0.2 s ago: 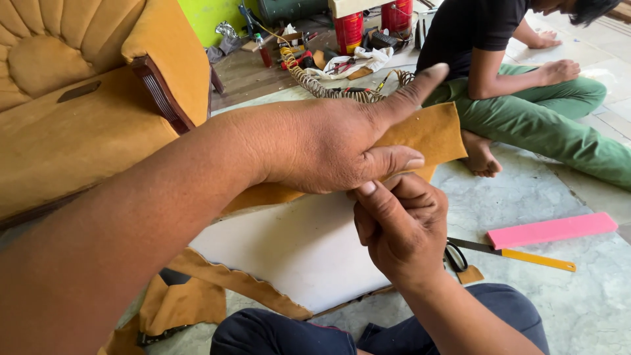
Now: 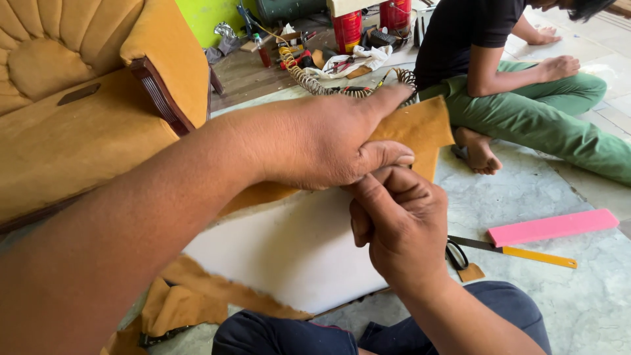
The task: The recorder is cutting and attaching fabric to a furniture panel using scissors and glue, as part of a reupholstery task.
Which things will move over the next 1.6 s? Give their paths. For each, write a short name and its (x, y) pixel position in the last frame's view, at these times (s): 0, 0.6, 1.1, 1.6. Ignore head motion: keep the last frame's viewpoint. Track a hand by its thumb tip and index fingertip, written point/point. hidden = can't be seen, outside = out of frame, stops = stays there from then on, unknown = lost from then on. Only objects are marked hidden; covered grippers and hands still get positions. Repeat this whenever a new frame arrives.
tan fabric strip: (402, 130) (378, 121) (367, 117) (353, 123)
left hand: (399, 159)/(402, 87) (384, 176)/(363, 92) (357, 158)/(342, 81) (315, 174)/(299, 99)
right hand: (362, 177)/(356, 198) (406, 127)/(435, 61) (378, 146)/(395, 81) (363, 147)/(390, 83)

